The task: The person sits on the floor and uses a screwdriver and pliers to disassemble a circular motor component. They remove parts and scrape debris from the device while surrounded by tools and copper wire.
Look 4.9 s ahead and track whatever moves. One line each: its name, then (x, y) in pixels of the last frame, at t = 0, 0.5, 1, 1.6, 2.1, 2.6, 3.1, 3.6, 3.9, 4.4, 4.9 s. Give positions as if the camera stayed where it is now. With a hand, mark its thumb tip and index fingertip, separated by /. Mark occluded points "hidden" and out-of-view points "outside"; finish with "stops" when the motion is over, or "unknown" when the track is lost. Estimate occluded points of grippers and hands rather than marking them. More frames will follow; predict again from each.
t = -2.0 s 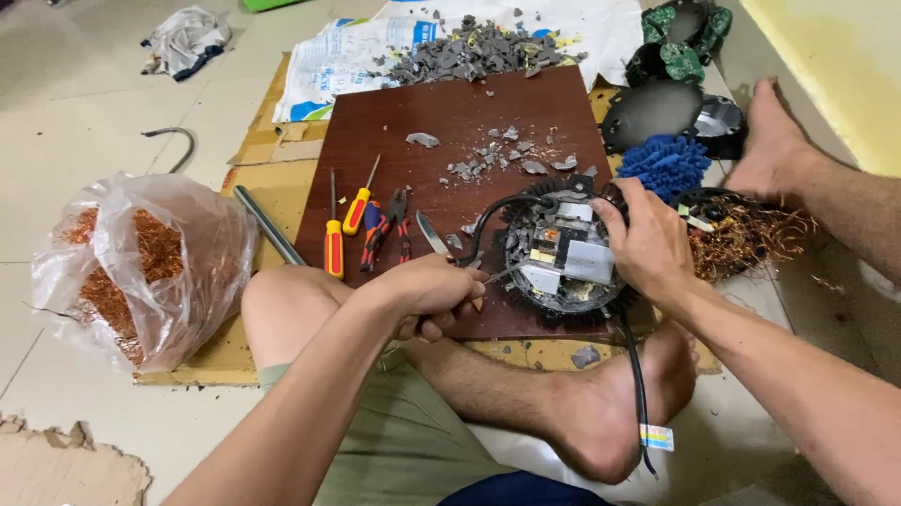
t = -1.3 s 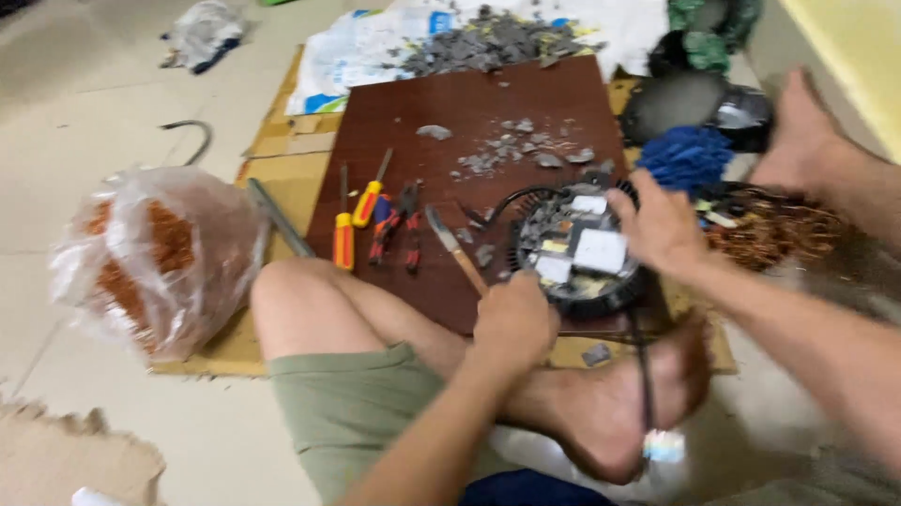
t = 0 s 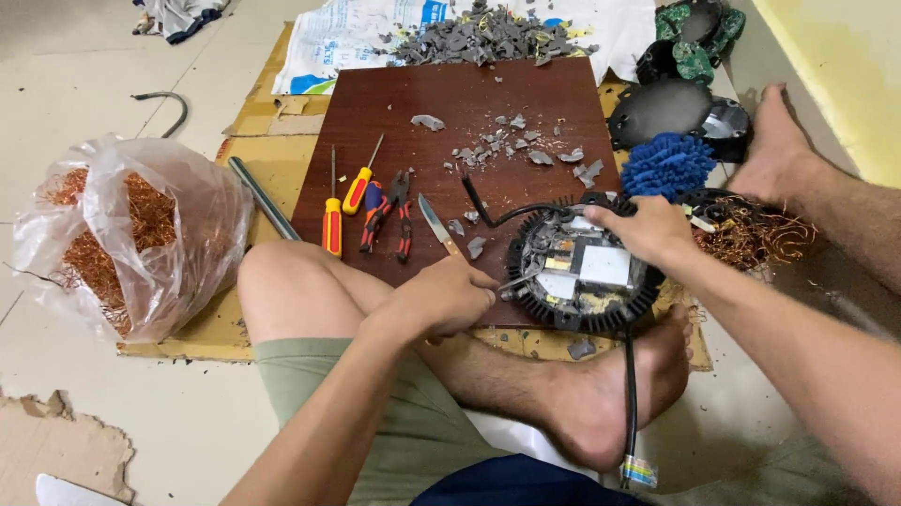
blue-handled thin screwdriver: (493, 292) hidden hidden hidden (514, 279) (490, 308) (486, 305) (494, 303) (497, 311) (502, 322) (514, 287)
left hand: (490, 305)/(507, 298) (509, 290)/(489, 301) (539, 308)/(526, 284) (508, 308)/(511, 303) (507, 288)/(513, 279) (478, 315)/(490, 309) (475, 308)/(484, 311) (480, 312)/(470, 309) (513, 306)/(504, 310) (485, 347)/(500, 320) (504, 301)/(505, 286)
right hand: (583, 214)/(617, 233) (603, 218)/(636, 232) (612, 196)/(636, 209) (613, 212)/(636, 216) (606, 213)/(637, 213) (604, 210)/(633, 213) (604, 212)/(633, 213) (602, 221)/(623, 226) (602, 218)/(622, 223) (621, 216)/(650, 209) (608, 214)/(635, 213)

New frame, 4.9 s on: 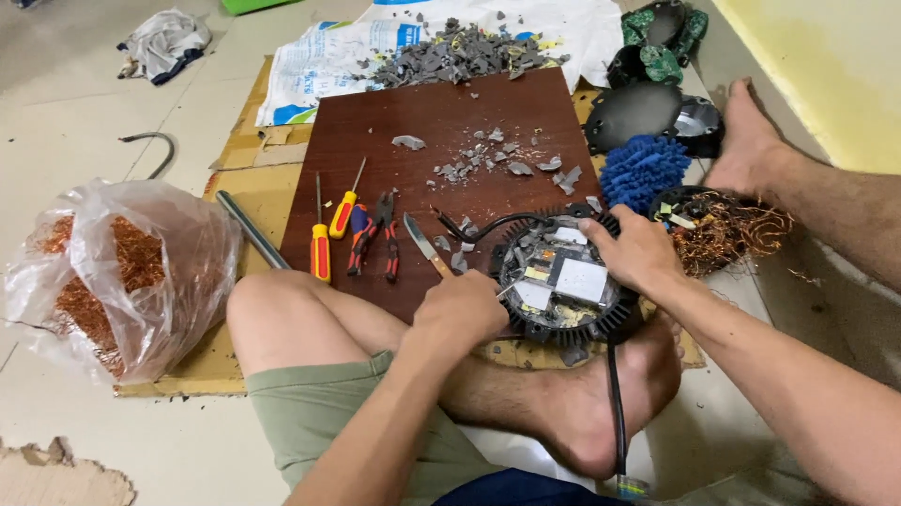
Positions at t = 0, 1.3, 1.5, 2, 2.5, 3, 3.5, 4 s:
round black finned motor housing with cables: (565, 277) (509, 158) (508, 150) (551, 204) (579, 280) (563, 267) stops
blue-handled thin screwdriver: (497, 297) (441, 305) (442, 306) (448, 317) (475, 331) (480, 318) (485, 306) (471, 316)
left hand: (488, 312)/(490, 296) (439, 308)/(442, 297) (438, 311)/(443, 299) (452, 324)/(453, 306) (479, 337)/(483, 328) (498, 300)/(500, 308) (459, 313)/(458, 311) (459, 323)/(470, 323)
right hand: (584, 219)/(611, 215) (523, 186)/(526, 139) (522, 178)/(530, 133) (558, 181)/(584, 153) (571, 225)/(596, 206) (557, 216)/(571, 192) (561, 218)/(574, 197) (565, 217)/(579, 197)

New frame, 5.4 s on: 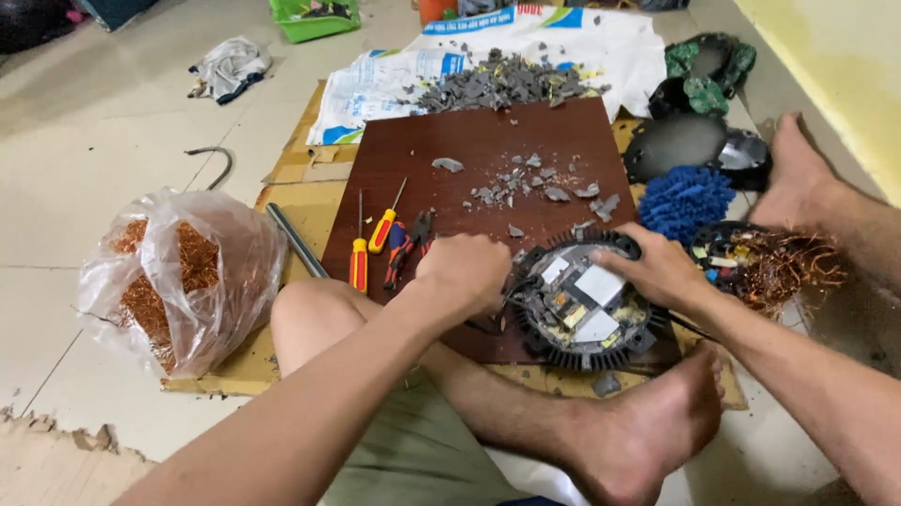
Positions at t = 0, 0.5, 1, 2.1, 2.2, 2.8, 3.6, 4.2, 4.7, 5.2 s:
blue-handled thin screwdriver: hidden (478, 305) hidden (490, 301) (471, 308) (478, 328) (480, 336) (466, 361) (454, 333) (471, 329)
left hand: (486, 284)/(485, 279) (473, 306)/(481, 306) (498, 281)/(501, 281) (490, 304)/(488, 296) (474, 309)/(478, 308) (479, 330)/(488, 329) (473, 342)/(477, 348) (472, 362)/(473, 353) (473, 312)/(476, 310) (483, 323)/(486, 322)
right hand: (592, 254)/(606, 235) (591, 248)/(608, 231) (589, 250)/(600, 235) (574, 247)/(587, 230) (576, 246)/(588, 230) (584, 243)/(597, 227) (577, 274)/(577, 234) (572, 327)/(566, 327) (568, 325)/(558, 320) (586, 340)/(555, 319)

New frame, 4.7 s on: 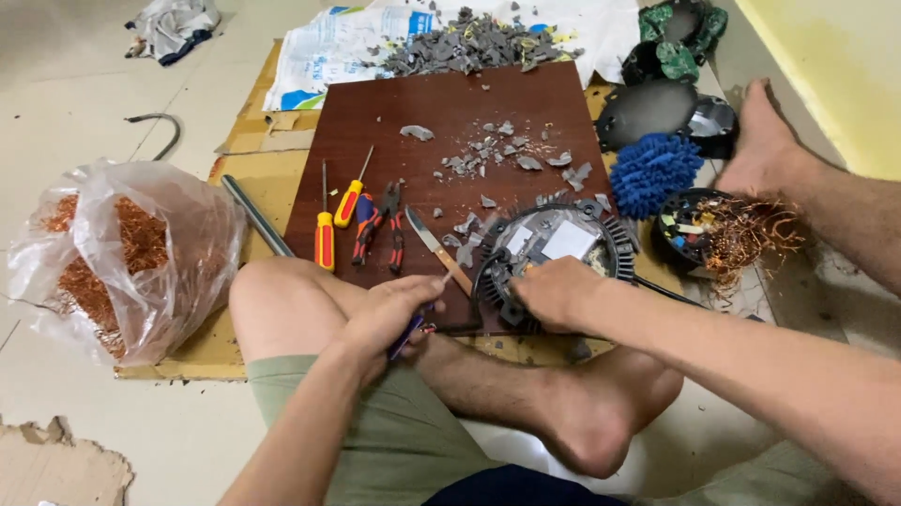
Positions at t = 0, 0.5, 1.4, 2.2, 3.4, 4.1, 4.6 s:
blue-handled thin screwdriver: (425, 306) (444, 302) (436, 302) (449, 298) (438, 293) (422, 260) (422, 260)
left hand: (443, 284)/(447, 283) (453, 296)/(457, 294) (444, 291)/(451, 289) (453, 297)/(460, 293) (440, 298)/(440, 293) (357, 220)/(354, 205) (363, 211)/(358, 208)
right hand: (539, 296)/(529, 291) (557, 310)/(527, 290) (531, 178)/(561, 141) (577, 397)/(594, 388) (516, 193)/(516, 186) (579, 232)/(622, 217) (584, 248)/(609, 252)

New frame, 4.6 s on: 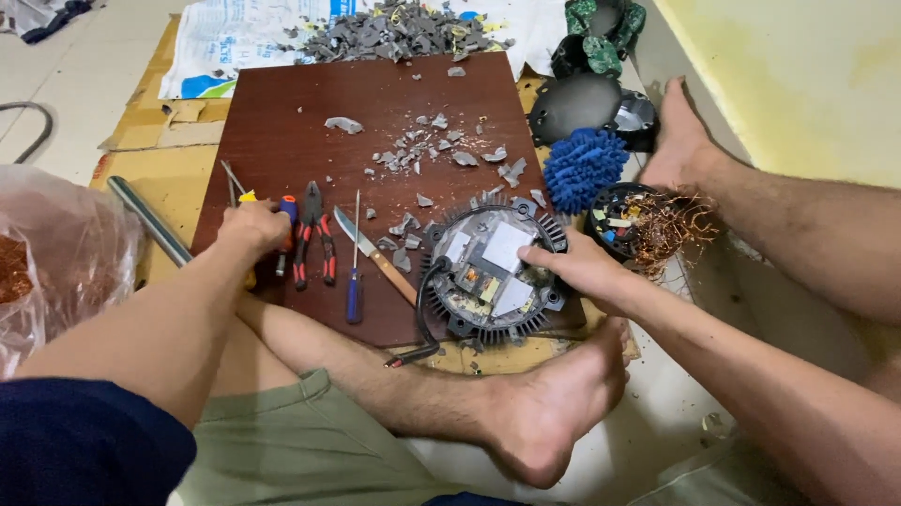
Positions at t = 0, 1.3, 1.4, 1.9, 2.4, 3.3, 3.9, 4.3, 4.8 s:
round black finned motor housing with cables: (493, 267) (504, 241) (504, 241) (501, 241) (501, 240) (495, 237) stops
yellow and red screwdriver: (248, 201) (413, 346) (419, 344) (417, 347) (417, 354) (434, 325) (417, 341) (414, 346) (420, 352)
left hand: (284, 216)/(279, 213) (425, 336)/(420, 326) (427, 334)/(432, 321) (436, 326)/(438, 304) (420, 301)/(439, 335) (443, 324)/(425, 308) (430, 334)/(408, 326) (428, 340)/(402, 322) (426, 334)/(410, 338)
right hand: (520, 252)/(546, 253) (537, 200)/(567, 193) (535, 203)/(566, 195) (531, 204)/(562, 194) (532, 204)/(557, 190) (523, 198)/(549, 185) (516, 204)/(542, 184) stops

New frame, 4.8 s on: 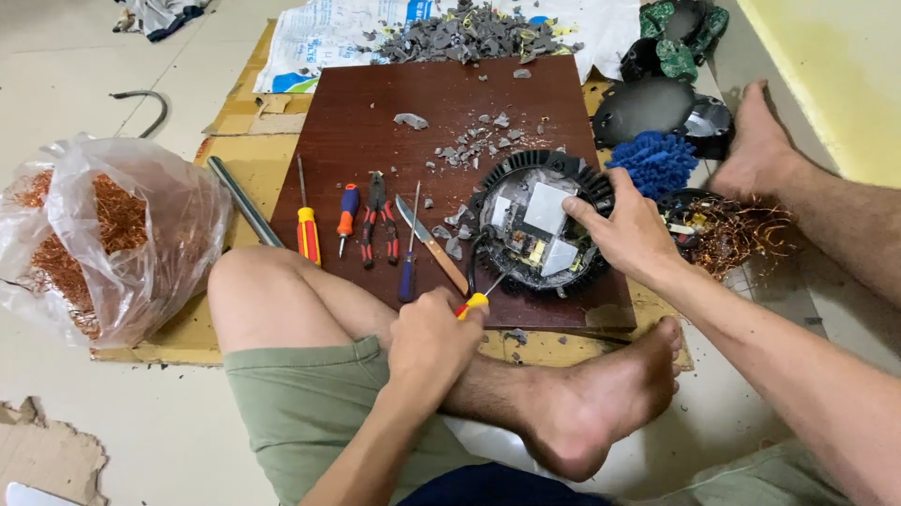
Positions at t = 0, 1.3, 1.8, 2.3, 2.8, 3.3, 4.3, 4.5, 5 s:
round black finned motor housing with cables: (543, 225) (538, 226) (538, 225) (543, 227) (541, 227) (542, 229) (532, 258) stops
yellow and red screwdriver: (472, 306) (467, 312) (472, 311) (470, 309) (477, 310) (479, 306) (440, 285) (431, 280) (417, 307)
left hand: (473, 311)/(458, 316) (465, 288)/(473, 322) (473, 278)/(482, 316) (465, 289)/(471, 326) (473, 299)/(480, 335) (478, 306)/(461, 318) (470, 253)/(451, 262) (431, 282)/(414, 290) (421, 303)/(424, 294)
right hand: (575, 194)/(601, 181) (571, 194)/(600, 177) (568, 194)/(596, 181) (573, 195)/(601, 185) (567, 196)/(597, 185) (567, 196)/(598, 183) (563, 227)/(587, 233) (561, 226)/(589, 230) (523, 276)/(513, 270)

